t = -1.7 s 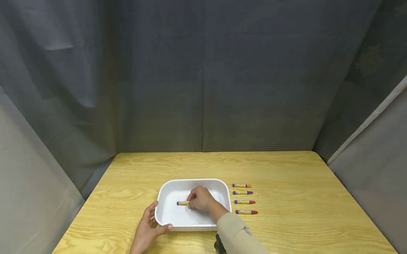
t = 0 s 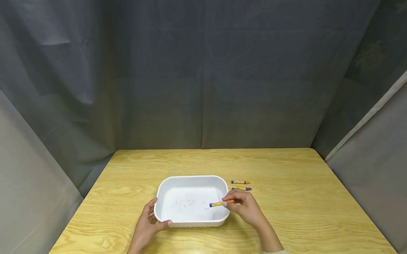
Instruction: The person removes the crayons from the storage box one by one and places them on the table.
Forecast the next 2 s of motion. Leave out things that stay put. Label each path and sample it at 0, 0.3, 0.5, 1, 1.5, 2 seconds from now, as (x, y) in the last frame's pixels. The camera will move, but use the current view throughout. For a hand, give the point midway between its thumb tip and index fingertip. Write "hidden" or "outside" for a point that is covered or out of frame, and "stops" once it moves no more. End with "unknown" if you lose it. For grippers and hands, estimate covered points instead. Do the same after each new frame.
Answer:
orange crayon with yellow wrapper: (221, 203) (233, 206) (243, 211) (249, 220) stops
right hand: (228, 200) (240, 203) (249, 207) (255, 215) (253, 218) (259, 215)

